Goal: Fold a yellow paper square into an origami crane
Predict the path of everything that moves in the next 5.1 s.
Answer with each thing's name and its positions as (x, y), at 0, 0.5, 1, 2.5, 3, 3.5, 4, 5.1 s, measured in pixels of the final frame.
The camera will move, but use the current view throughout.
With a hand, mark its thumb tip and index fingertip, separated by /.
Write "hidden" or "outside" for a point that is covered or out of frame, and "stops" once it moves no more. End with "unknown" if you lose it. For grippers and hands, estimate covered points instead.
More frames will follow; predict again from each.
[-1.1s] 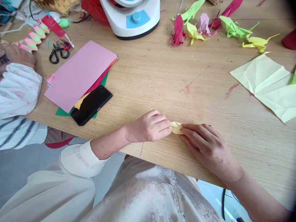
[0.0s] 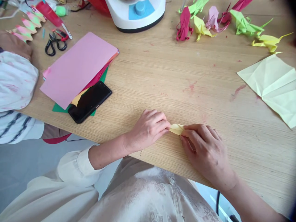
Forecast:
left hand: (169, 129)/(167, 129) (169, 127)/(165, 129) (167, 125)/(165, 129) (163, 125)/(163, 129) (172, 128)/(165, 127) (173, 129)/(166, 126) (172, 128)/(166, 127) (177, 132)/(167, 126)
right hand: (185, 137)/(183, 137) (184, 135)/(183, 135) (182, 134)/(184, 135) (180, 133)/(183, 136) (180, 133)/(183, 135) (190, 137)/(188, 136) (194, 145)/(181, 137) (190, 147)/(180, 135)

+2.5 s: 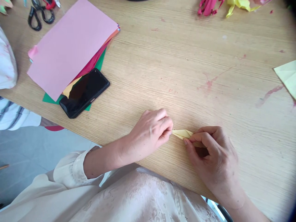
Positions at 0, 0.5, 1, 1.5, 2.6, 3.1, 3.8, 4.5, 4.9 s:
pale yellow folded origami paper: (184, 134) (186, 134) (190, 137) (191, 136) (189, 134) (188, 134) (187, 135) (191, 136) (192, 138)
left hand: (168, 128)/(168, 133) (179, 133)/(171, 131) (179, 134)/(172, 130) (178, 133)/(172, 131) (184, 138)/(172, 130) (175, 133)/(172, 129) (165, 128)/(168, 129) (180, 142)/(184, 142) (178, 150)/(186, 144)
right hand: (188, 140)/(191, 143) (187, 140)/(190, 142) (199, 146)/(198, 146) (202, 155)/(189, 145) (197, 156)/(188, 143) (196, 156)/(187, 143) (197, 155)/(187, 143) (197, 156)/(186, 143) (209, 155)/(199, 144)

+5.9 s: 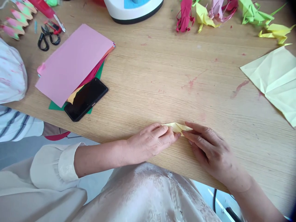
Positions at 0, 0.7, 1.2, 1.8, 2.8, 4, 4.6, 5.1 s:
pale yellow folded origami paper: (179, 128) (179, 128) (178, 128) (177, 127) (176, 127) (177, 127) (177, 127) (185, 131)
left hand: (164, 141)/(178, 135) (164, 141)/(178, 134) (165, 143)/(178, 134) (164, 142)/(174, 133) (153, 135)/(163, 128) (167, 125)/(173, 98) (157, 122)/(172, 98) (179, 125)/(180, 128)
right hand: (193, 142)/(182, 135) (192, 142)/(182, 135) (193, 142)/(182, 135) (190, 145)/(179, 135) stops

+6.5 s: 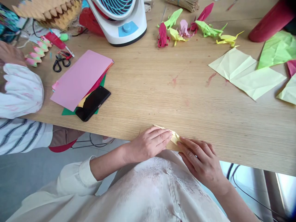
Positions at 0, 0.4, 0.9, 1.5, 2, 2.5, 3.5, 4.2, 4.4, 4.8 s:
left hand: (165, 146)/(174, 140) (164, 150)/(174, 144) (169, 144)/(175, 139) (169, 143)/(170, 138) (171, 145)/(173, 143) (170, 143)/(173, 143) (173, 143)/(172, 143) (173, 140)/(172, 142) stops
right hand: (183, 152)/(178, 144) (181, 152)/(179, 147) (182, 149)/(179, 147) (181, 147)/(177, 146) (179, 148)/(178, 148) (178, 146)/(176, 145) (187, 150)/(188, 152) (185, 147)/(188, 151) stops

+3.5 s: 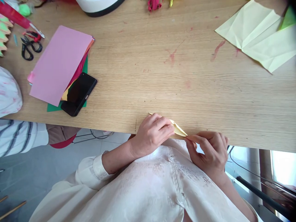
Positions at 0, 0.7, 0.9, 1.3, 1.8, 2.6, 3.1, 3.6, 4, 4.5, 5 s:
pale yellow folded origami paper: (175, 126) (175, 126) (175, 126) (176, 126) (177, 127) (179, 129) stops
left hand: (173, 131)/(172, 131) (173, 129)/(172, 130) (172, 127)/(171, 130) (172, 127)/(171, 129) (172, 127)/(172, 128) (173, 127)/(178, 128) stops
right hand: (188, 137)/(190, 139) (187, 135)/(190, 139) (186, 134)/(190, 139) (187, 134)/(190, 139) (187, 134)/(191, 137) (185, 143)/(184, 133) (183, 145)/(184, 133) (184, 145)/(186, 135) (187, 144)/(188, 135) (188, 143)/(187, 134) (192, 144)/(188, 134)

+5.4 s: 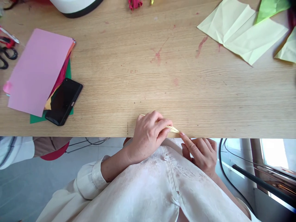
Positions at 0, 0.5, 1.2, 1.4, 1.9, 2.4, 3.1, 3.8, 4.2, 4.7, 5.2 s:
pale yellow folded origami paper: (172, 128) (172, 128) (172, 128) (172, 128) (171, 128) (169, 128) (166, 127) (168, 126) (167, 126) stops
left hand: (167, 126)/(170, 127) (167, 126)/(170, 127) (167, 126)/(170, 127) (167, 126)/(170, 127) (168, 127)/(171, 127) (161, 126)/(170, 127) (159, 124)/(169, 124) (163, 127)/(169, 125) (158, 126)/(172, 123) (159, 124)/(171, 120) (158, 127)/(170, 121)
right hand: (186, 142)/(183, 132) (187, 144)/(183, 133) (185, 143)/(180, 132) (183, 144)/(179, 132) (187, 143)/(177, 131) (188, 145)/(178, 133) (183, 142)/(173, 130) stops

